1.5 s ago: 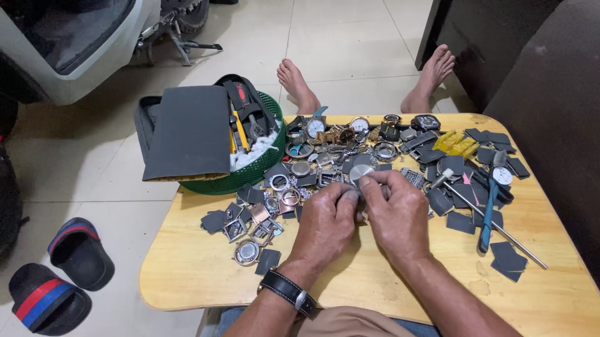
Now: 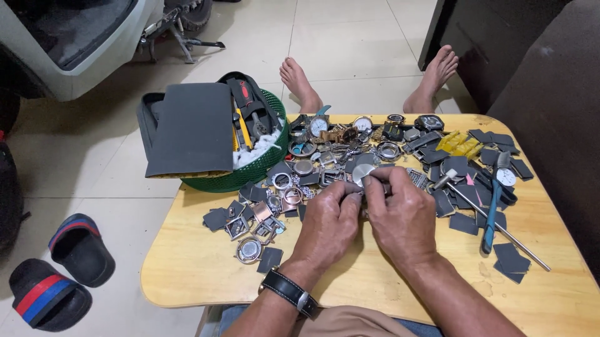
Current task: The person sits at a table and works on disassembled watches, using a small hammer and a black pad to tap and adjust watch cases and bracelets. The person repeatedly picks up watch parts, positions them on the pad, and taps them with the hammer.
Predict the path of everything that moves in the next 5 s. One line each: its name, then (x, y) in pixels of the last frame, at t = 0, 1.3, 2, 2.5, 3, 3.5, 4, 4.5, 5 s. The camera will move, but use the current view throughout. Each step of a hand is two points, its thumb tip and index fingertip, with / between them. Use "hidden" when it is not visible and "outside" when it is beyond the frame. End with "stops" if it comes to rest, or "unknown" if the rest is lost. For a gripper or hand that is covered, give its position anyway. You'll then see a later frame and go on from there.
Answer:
left hand: (353, 197)/(366, 197) (351, 194)/(363, 193) (361, 191)/(362, 197) (340, 180)/(356, 190) (357, 192)/(368, 198) stops
right hand: (375, 180)/(374, 176) (381, 180)/(381, 175) (375, 180)/(373, 178) (377, 175)/(374, 175) (372, 177)/(371, 177) (374, 176)/(371, 176) (374, 174)/(374, 174) (384, 168)/(382, 168) (373, 177)/(371, 175)

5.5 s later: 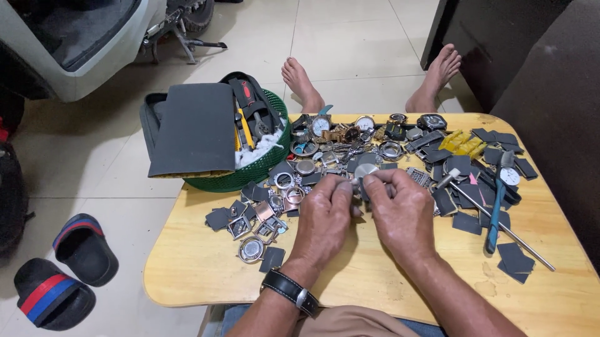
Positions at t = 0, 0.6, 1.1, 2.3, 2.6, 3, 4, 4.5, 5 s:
round silver case back: (366, 172) (369, 170) (373, 165) (370, 193) (364, 190) (370, 192) (377, 179) (380, 173) (359, 162)
round steel watch case with lugs: (355, 184) hidden hidden hidden hidden hidden (364, 199) (360, 194) (330, 184)
small dark sandpaper square: (363, 189) hidden hidden hidden hidden hidden (382, 202) (386, 193) (364, 180)
left hand: (344, 185)/(359, 190) (338, 180)/(355, 188) (345, 182)/(359, 192) (360, 182)/(363, 180) (345, 183)/(354, 184) (363, 182)/(365, 179) (358, 186)/(361, 195) (345, 181)/(357, 190) (315, 179)/(326, 182)
right hand: (372, 178)/(372, 177) (368, 181)/(384, 151) (371, 177)/(387, 160) (369, 198)/(371, 188) (372, 201)/(367, 189) (377, 197)/(367, 183) (387, 182)/(383, 184) (391, 175)/(388, 180) (372, 164)/(368, 166)

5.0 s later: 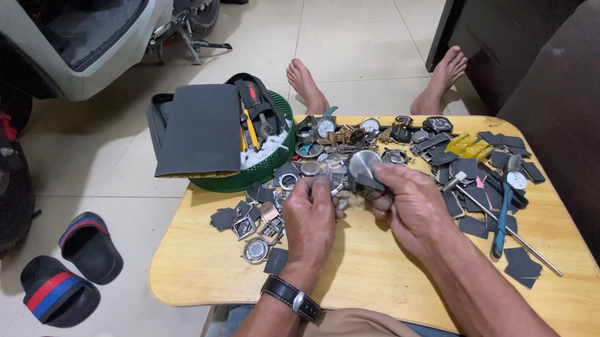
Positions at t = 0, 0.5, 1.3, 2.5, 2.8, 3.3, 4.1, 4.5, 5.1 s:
round silver case back: (365, 165) hidden hidden (340, 193) (340, 193) (340, 193) (338, 196) (336, 193) (328, 181)
round steel watch case with lugs: (336, 186) (327, 192) hidden (356, 226) stops
small dark sandpaper square: (369, 183) (345, 196) (368, 211) stops
left hand: (320, 181)/(331, 185) (318, 187)/(326, 199) (358, 201)/(361, 190) (317, 192)/(311, 178) (341, 195)/(331, 180) (315, 161)/(316, 158) (343, 198)/(329, 188) (330, 186)/(327, 187) (322, 180)/(325, 178)
right hand: (377, 167)/(373, 168) (346, 184)/(348, 173) (379, 181)/(376, 179) (380, 193)/(375, 181) (378, 196)/(372, 184) (376, 197)/(370, 185) (386, 193)/(391, 172) stops

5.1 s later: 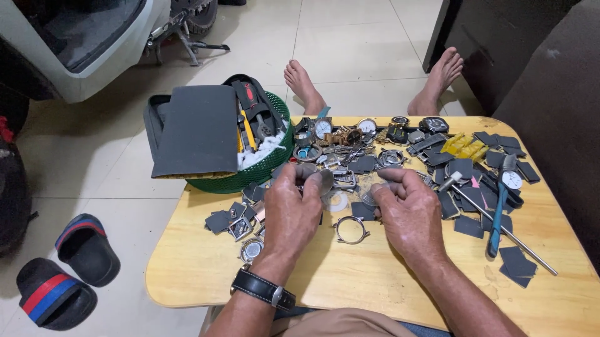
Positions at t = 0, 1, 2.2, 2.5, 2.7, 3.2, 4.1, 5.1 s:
round silver case back: (322, 182) (325, 205) stops
round steel watch case with lugs: (351, 230) (351, 231) (338, 209) (308, 197) (291, 194) (280, 189) stops
left hand: (317, 180)/(320, 178) (350, 229)/(332, 219) (336, 209)/(334, 206) (309, 195)/(307, 184) (281, 191)/(282, 179) (271, 189)/(268, 188) (276, 187)/(276, 182) (274, 184)/(274, 181)
right hand: (380, 191)/(383, 174) (379, 197)/(379, 180) (345, 208)/(343, 198) (355, 194)/(352, 192) (368, 190)/(366, 187) (436, 157)/(461, 135) (347, 152)/(335, 140) (336, 141)/(332, 139)

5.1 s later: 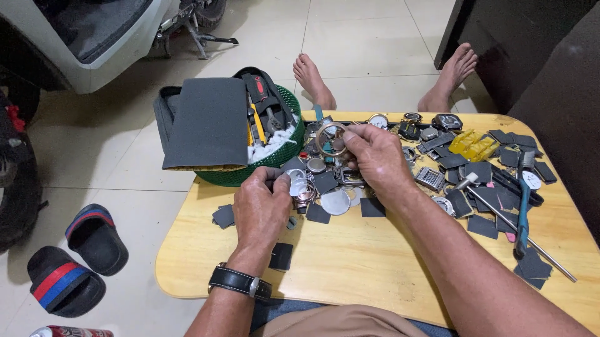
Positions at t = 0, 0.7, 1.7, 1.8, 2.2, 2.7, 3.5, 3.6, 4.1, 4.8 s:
rose-gold watch bezel ring: (332, 139) (324, 173) (316, 179) (317, 179) (321, 181) (322, 181) (320, 183) (316, 183) (297, 176) (291, 175)
left hand: (283, 180)/(283, 177) (281, 172)/(286, 172) (302, 173)/(299, 176) (311, 174)/(301, 173) (315, 177)/(312, 173) (313, 177)/(316, 175) (307, 175)/(309, 174) (298, 173)/(306, 174) (287, 177)/(289, 169) (318, 187)/(319, 179)
right hand: (348, 138)/(343, 135) (331, 183)/(325, 173) (328, 187)/(337, 162) (333, 179)/(342, 154) (331, 181)/(339, 161) (333, 180)/(336, 168) (318, 187)/(327, 167) (319, 187)/(327, 169) (332, 185)/(334, 167) (339, 176)/(338, 161)

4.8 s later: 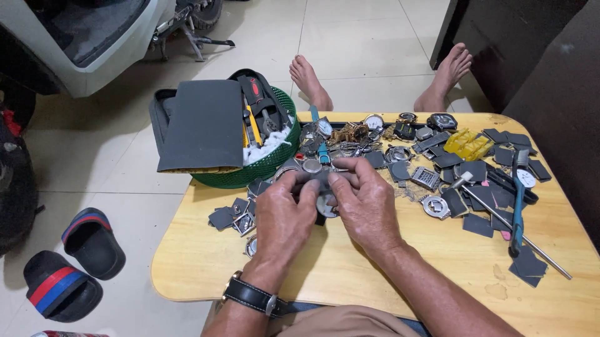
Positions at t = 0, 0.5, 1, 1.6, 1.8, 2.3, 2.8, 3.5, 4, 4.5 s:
small dark sandpaper square: hidden hidden (370, 207) (370, 207) (370, 207) (373, 205) (371, 201) (391, 200) (431, 187) (466, 179)
blue toothbrush: (518, 202) (518, 202) (518, 202) (518, 202) (512, 206) (518, 221) (530, 228) (515, 199) stops
small metal hammer: (509, 226) (509, 226) (509, 226) (509, 226) (509, 226) (516, 234) (525, 229) (517, 223) stops
yellow plastic holder: (468, 145) (468, 145) (468, 145) (468, 145) (445, 141) (447, 143) (452, 144) stops
left hand: (314, 187)/(315, 178) (272, 177)/(268, 170) (250, 189)/(248, 184) (326, 177)/(326, 175) (357, 194)/(355, 195) (367, 210)/(361, 201) (359, 201)/(355, 203) (371, 178)/(372, 187) (406, 187)/(407, 165) (411, 178)/(403, 169)
right hand: (335, 176)/(334, 160) (366, 174)/(363, 162) (368, 178)/(366, 167) (431, 163)/(466, 137) (425, 164)/(446, 142) (458, 160)/(460, 152) (480, 146)/(479, 140) (395, 200)/(400, 195) (443, 187)/(447, 184) (477, 183)/(478, 179)

